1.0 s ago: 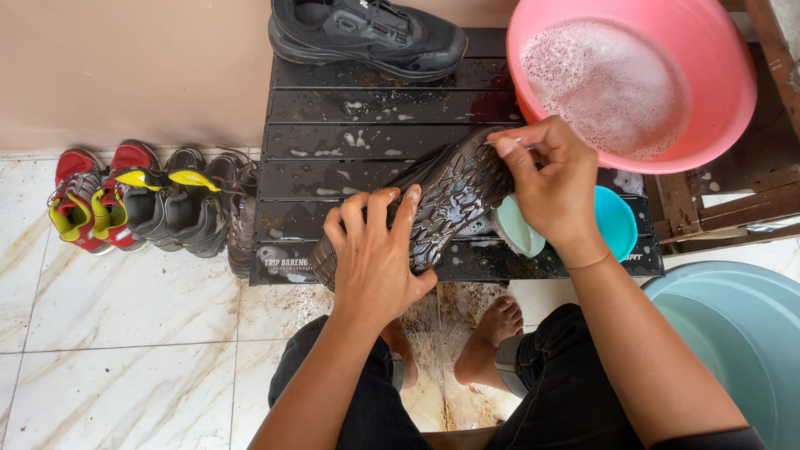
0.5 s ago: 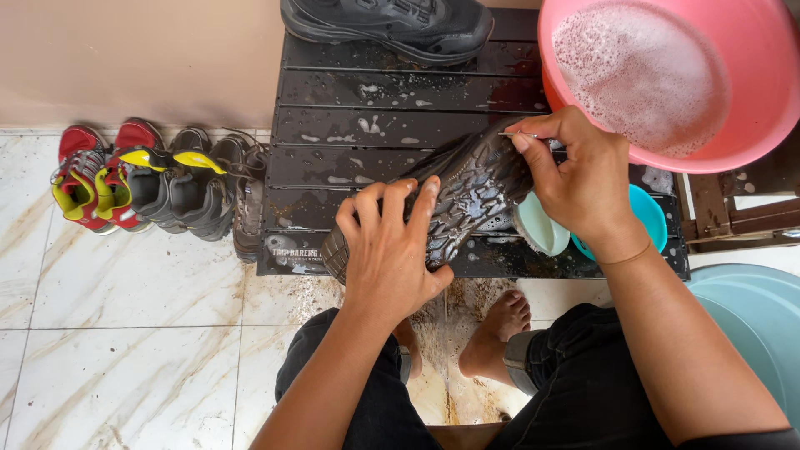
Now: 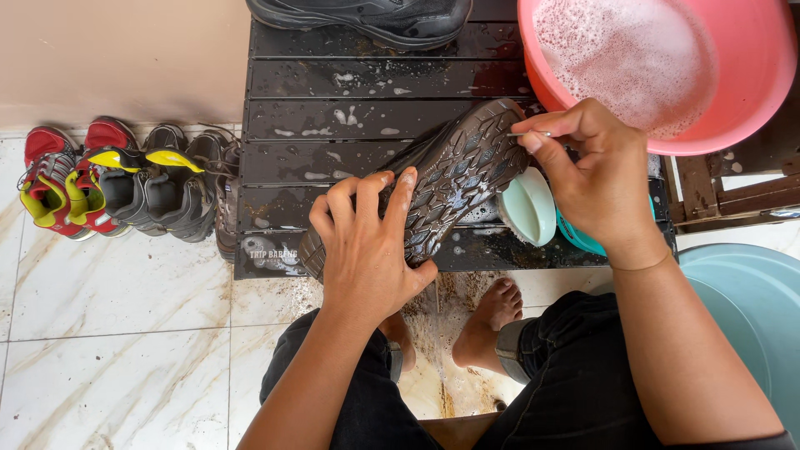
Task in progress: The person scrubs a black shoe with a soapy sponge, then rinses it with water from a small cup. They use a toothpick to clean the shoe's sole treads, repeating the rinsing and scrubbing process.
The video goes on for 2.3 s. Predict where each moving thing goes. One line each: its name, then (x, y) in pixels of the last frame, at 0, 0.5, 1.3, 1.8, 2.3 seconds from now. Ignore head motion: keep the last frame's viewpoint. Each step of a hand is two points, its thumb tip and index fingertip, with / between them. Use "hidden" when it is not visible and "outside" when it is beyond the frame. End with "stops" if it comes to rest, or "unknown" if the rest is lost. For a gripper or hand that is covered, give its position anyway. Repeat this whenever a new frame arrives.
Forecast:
toothpick: (521, 134) (510, 147) (508, 143) (436, 178) (434, 176)
right hand: (526, 131)/(530, 131) (513, 147)/(516, 146) (511, 143)/(517, 142) (433, 177)/(439, 179) (432, 174)/(441, 174)

